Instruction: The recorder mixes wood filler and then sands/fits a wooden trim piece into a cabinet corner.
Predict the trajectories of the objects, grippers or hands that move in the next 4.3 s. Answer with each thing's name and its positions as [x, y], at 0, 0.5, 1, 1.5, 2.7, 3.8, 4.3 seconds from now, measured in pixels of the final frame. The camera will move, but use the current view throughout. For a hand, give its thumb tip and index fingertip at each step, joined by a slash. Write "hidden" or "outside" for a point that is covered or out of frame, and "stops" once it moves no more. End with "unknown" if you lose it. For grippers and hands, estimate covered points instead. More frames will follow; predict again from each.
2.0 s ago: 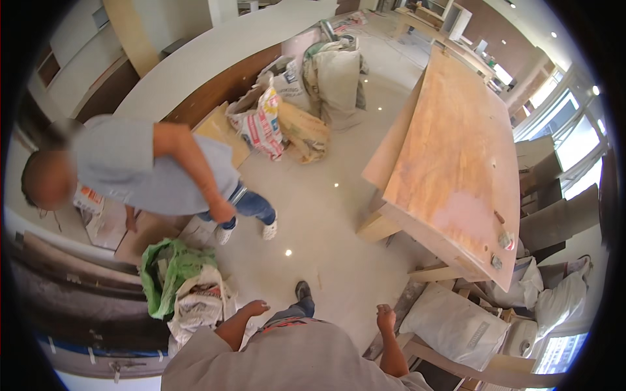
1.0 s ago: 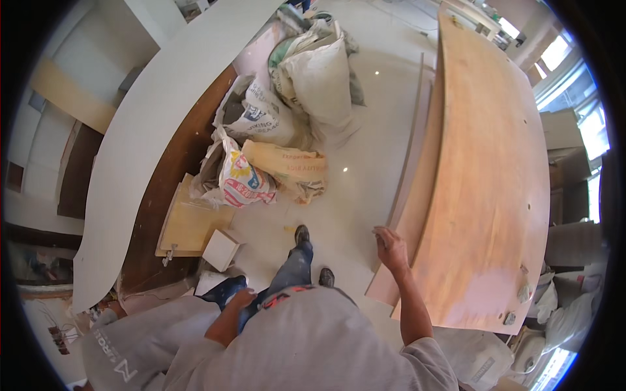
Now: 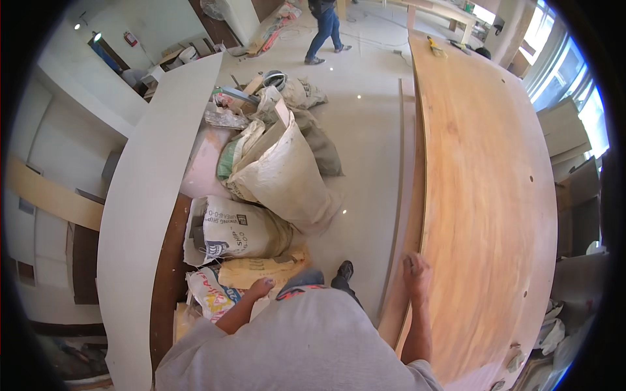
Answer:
left hand: [274, 285]/[272, 281] [286, 172]/[286, 170] [328, 116]/[328, 117] [319, 116]/[318, 118] [306, 56]/[305, 60] [273, 47]/[278, 53] [259, 58]/[261, 62]
right hand: [405, 258]/[406, 257] [402, 153]/[404, 154] [400, 103]/[401, 106] [386, 27]/[387, 29] [366, 39]/[365, 41] [271, 32]/[277, 36] [256, 53]/[252, 59]

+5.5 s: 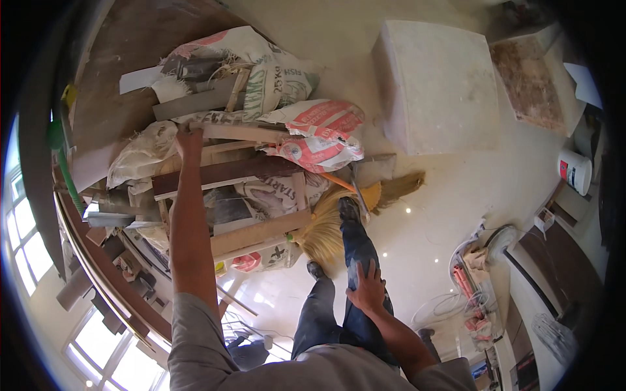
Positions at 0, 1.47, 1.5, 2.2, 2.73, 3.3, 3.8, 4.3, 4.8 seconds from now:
light wooden trim piece: [243, 133] outside outside outside outside outside [434, 22] [433, 81] [442, 50]
left hand: [200, 127]/[188, 121] outside outside outside outside outside [276, 345]/[271, 340] stops
right hand: [351, 290]/[361, 263] outside outside outside unknown

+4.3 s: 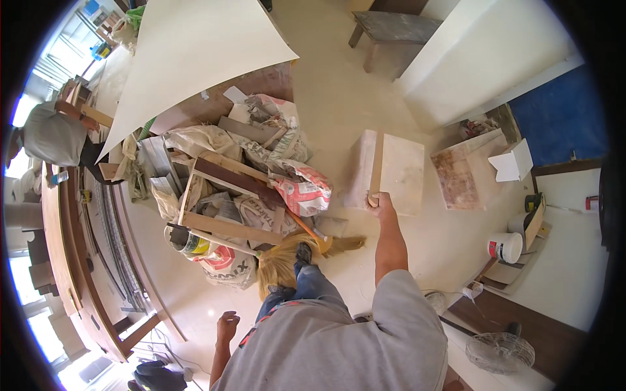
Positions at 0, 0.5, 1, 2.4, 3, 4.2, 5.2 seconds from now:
light wooden trim piece: [377, 166] [384, 151] [368, 172] [144, 334] [123, 368] [116, 310] [62, 201]
left hand: [237, 319]/[234, 314] [234, 317]/[231, 311] [241, 306]/[238, 300] [131, 308]/[135, 296] [112, 348]/[115, 340] [112, 303]/[112, 303] [62, 195]/[63, 193]
right hand: [372, 192]/[367, 189] [369, 187]/[371, 193] [360, 195]/[360, 204] [157, 390]/[139, 350] outside/[120, 380] [136, 274]/[148, 283] [133, 212]/[139, 210]

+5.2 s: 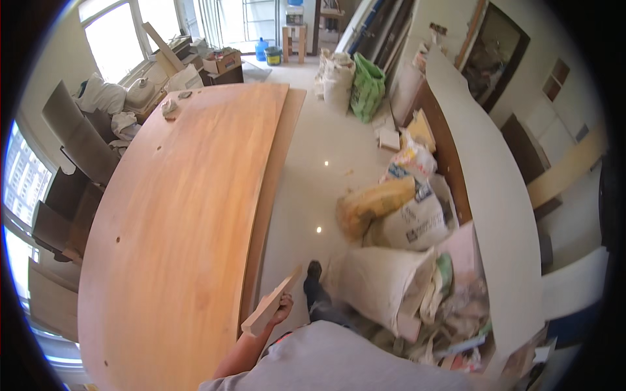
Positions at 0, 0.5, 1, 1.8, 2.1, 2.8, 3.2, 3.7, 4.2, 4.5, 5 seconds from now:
light wooden trim piece: [272, 301] [284, 183] [296, 111] [295, 78] [283, 74] [280, 42] [283, 33] [299, 25] [318, 20] [324, 19] [329, 21]
left hand: [275, 290]/[282, 289] [287, 171]/[295, 171] [292, 105]/[302, 109] [296, 77]/[297, 77] [285, 73]/[286, 72] [281, 41]/[283, 42] [285, 34]/[286, 34] [300, 25]/[301, 25] [319, 20]/[321, 21] [327, 19]/[328, 19] [330, 22]/[331, 22]
right hand: [380, 360]/[382, 358] [372, 170]/[372, 169] [383, 158]/[385, 161] [370, 97]/[373, 99] [331, 63]/[331, 65] [323, 72]/[325, 77] [315, 46]/[312, 52] [326, 44]/[328, 46] [330, 46]/[330, 49] [339, 33]/[338, 37] [349, 37]/[351, 40]

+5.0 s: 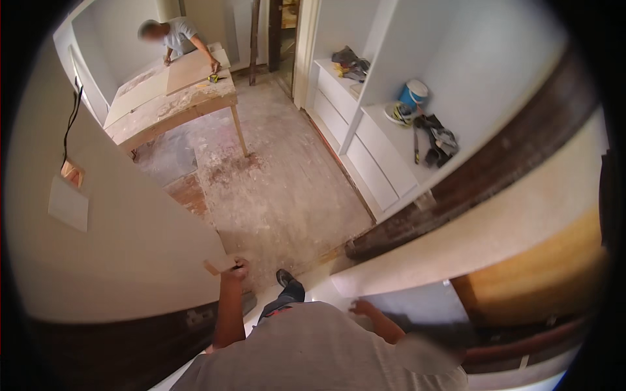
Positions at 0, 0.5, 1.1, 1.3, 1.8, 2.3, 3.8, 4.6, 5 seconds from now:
light wooden trim piece: [223, 264] [201, 222] [189, 192] [183, 189] [173, 188] [167, 187] [185, 197] [199, 213] [201, 219]
left hand: [228, 255]/[233, 256] [203, 212]/[206, 211] [188, 186]/[190, 183] [182, 184]/[184, 181] [169, 189]/[171, 185] [165, 192]/[163, 188] [179, 197]/[181, 199] [192, 215]/[198, 217] [193, 220]/[201, 221]
right hand: [349, 309]/[352, 304] [338, 249]/[340, 251] [253, 109]/[254, 115] [228, 125]/[228, 129] [187, 134]/[186, 135] [140, 155]/[143, 154] [130, 247]/[131, 257] [136, 247]/[133, 258] [136, 247]/[134, 256]

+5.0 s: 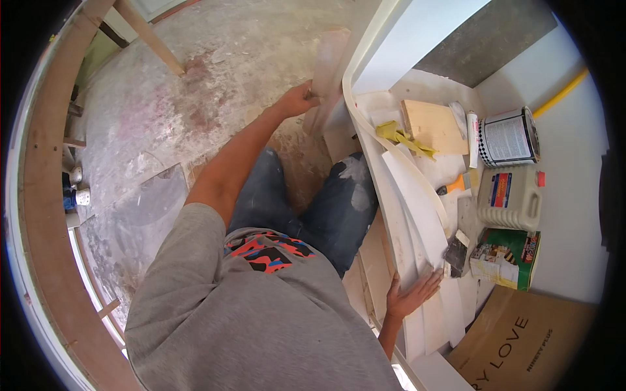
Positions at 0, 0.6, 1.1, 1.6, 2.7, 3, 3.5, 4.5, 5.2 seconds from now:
light wooden trim piece: [326, 74] [332, 82] [332, 82] [332, 83] [329, 86] [330, 88] [331, 87] [306, 85] [286, 82]
left hand: [324, 99]/[323, 88] [331, 104]/[319, 98] [328, 105]/[318, 101] [328, 104]/[320, 99] [327, 105]/[319, 99] [327, 105]/[321, 99] [328, 106]/[322, 96] [317, 103]/[312, 95] [302, 90]/[291, 86]

